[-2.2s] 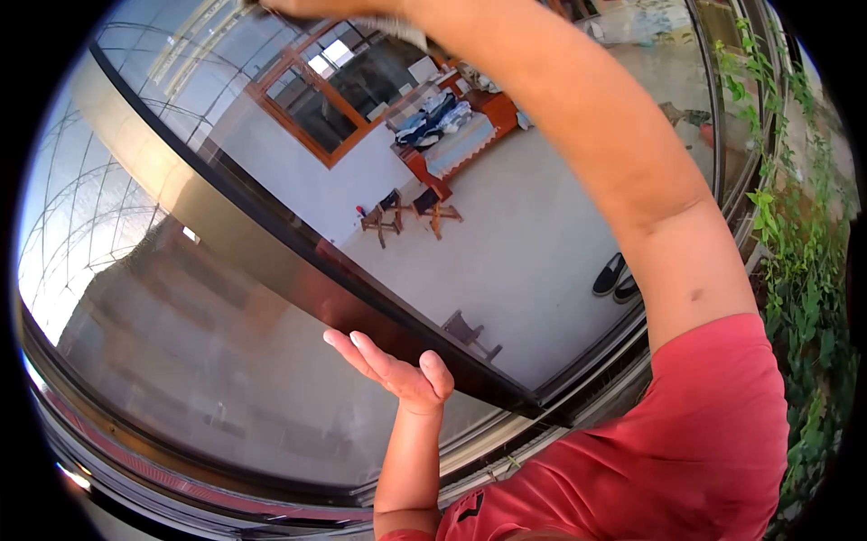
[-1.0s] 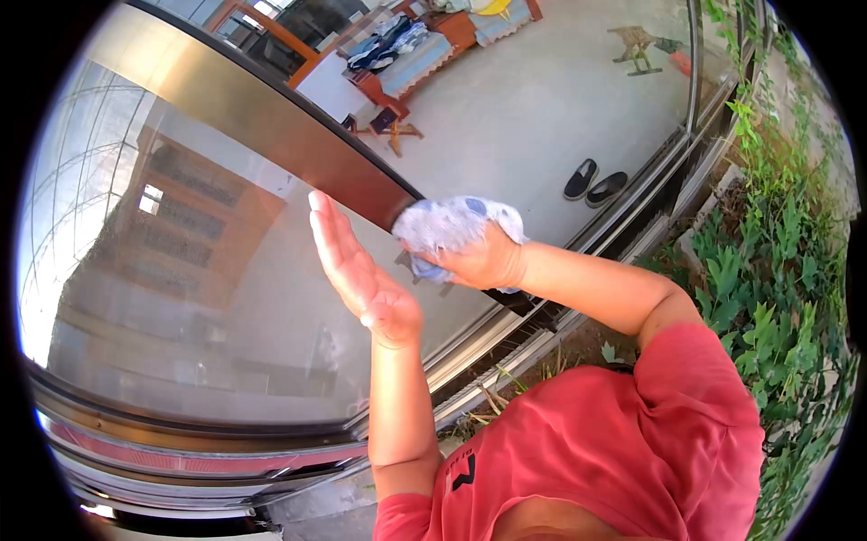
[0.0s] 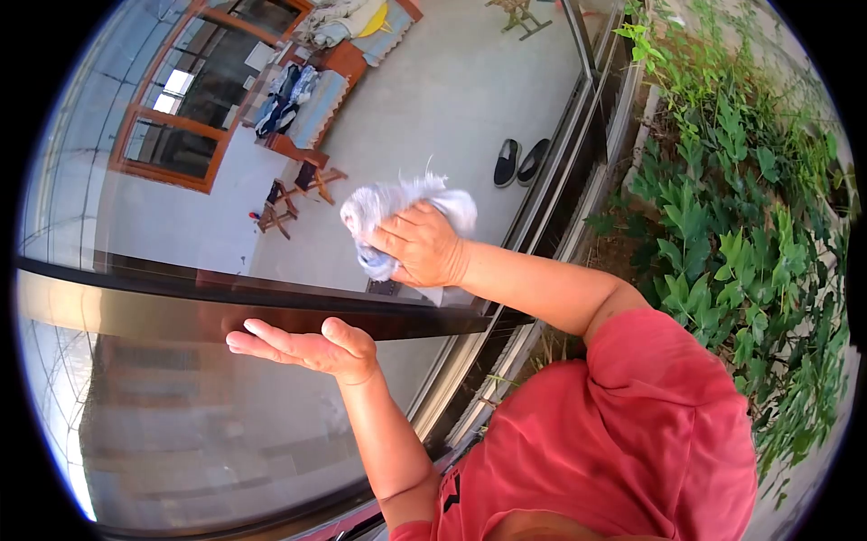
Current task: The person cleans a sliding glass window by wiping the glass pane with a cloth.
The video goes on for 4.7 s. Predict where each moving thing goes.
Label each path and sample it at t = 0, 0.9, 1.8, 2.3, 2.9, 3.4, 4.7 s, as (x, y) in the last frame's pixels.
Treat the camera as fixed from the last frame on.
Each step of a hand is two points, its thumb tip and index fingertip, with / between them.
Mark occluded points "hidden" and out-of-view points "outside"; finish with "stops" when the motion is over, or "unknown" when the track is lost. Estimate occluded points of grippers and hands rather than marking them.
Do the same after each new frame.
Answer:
white and blue cloth: (400, 223) (442, 181) (458, 169) (481, 65) (451, 72) (455, 56) (546, 33)
right hand: (390, 270)/(362, 236) (444, 206)/(419, 163) (444, 194)/(424, 163) (466, 19)/outside (425, 71)/(433, 18) (437, 61)/(433, 14) outside

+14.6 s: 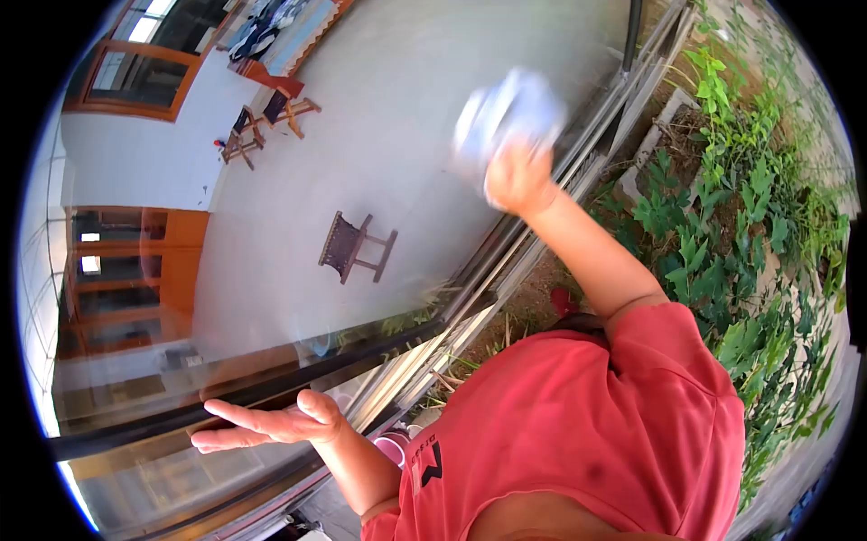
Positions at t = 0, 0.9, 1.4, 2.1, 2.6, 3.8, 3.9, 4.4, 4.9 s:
white and blue cloth: (507, 119) (303, 383) (357, 284) (391, 297) (430, 329) (597, 112) (599, 107) (614, 95) (603, 119)
left hand: (303, 396)/(206, 404) (308, 448)/(208, 447) (306, 444)/(210, 439) (449, 350)/(377, 296) (407, 321)/(405, 303) (309, 393)/(240, 414) (310, 394)/(240, 414) (314, 393)/(243, 413) (313, 386)/(239, 413)
right hand: (477, 170)/(475, 149) (332, 362)/(308, 365) (377, 300)/(349, 288) (425, 283)/(370, 278) (448, 349)/(425, 274) (583, 112)/(596, 98) (586, 107)/(600, 94) (607, 90)/(615, 82) (598, 119)/(607, 103)

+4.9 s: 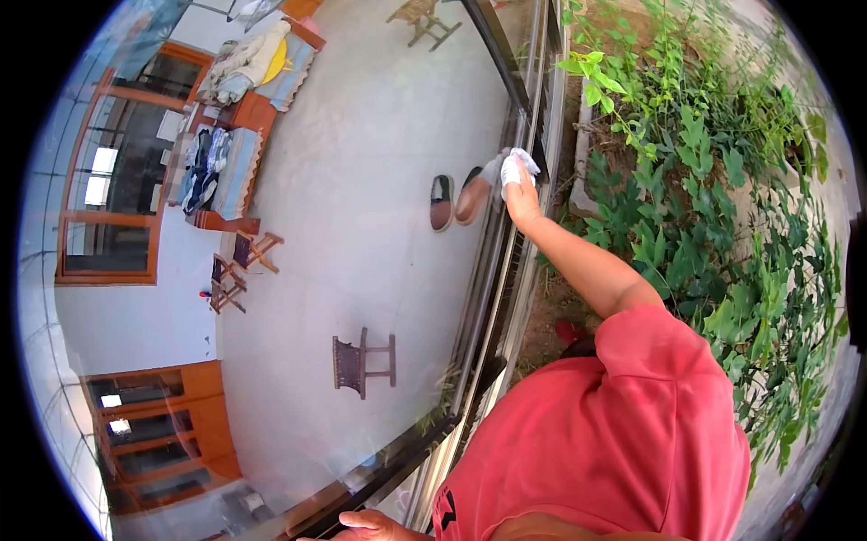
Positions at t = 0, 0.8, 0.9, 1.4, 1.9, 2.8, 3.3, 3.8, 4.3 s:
white and blue cloth: (516, 169) (503, 262) (496, 291) (493, 295) (428, 410) hidden hidden hidden hidden
right hand: (511, 173)/(514, 150) (493, 267)/(496, 253) (486, 297)/(492, 287) (488, 301)/(490, 278) (425, 417)/(413, 396) unknown

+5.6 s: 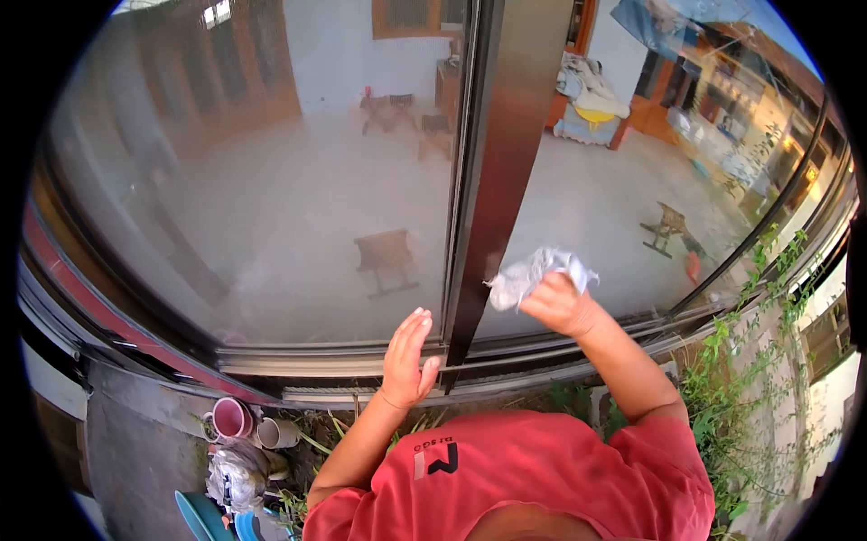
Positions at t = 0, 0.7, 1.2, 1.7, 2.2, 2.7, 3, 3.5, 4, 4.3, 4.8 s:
white and blue cloth: (539, 275) (480, 300) (448, 349) (404, 381) (382, 384) (280, 360) (261, 360) (131, 227) (152, 302) (90, 240) hidden
left hand: (438, 354)/(429, 319) (370, 372)/(361, 350) (336, 404)/(327, 387) (376, 411)/(363, 394) (357, 388)/(348, 372) (287, 357)/(282, 355) (264, 351)/(263, 349) (157, 252)/(139, 236) (155, 290)/(151, 294) (108, 239)/(95, 241) (100, 110)/(80, 100)
right hand: (533, 298)/(525, 298) (472, 333)/(455, 325) (453, 369)/(444, 359) (415, 381)/(398, 373) (427, 351)/(401, 339) (469, 284)/(463, 265) (473, 282)/(460, 263) (473, 285)/(451, 263) stops

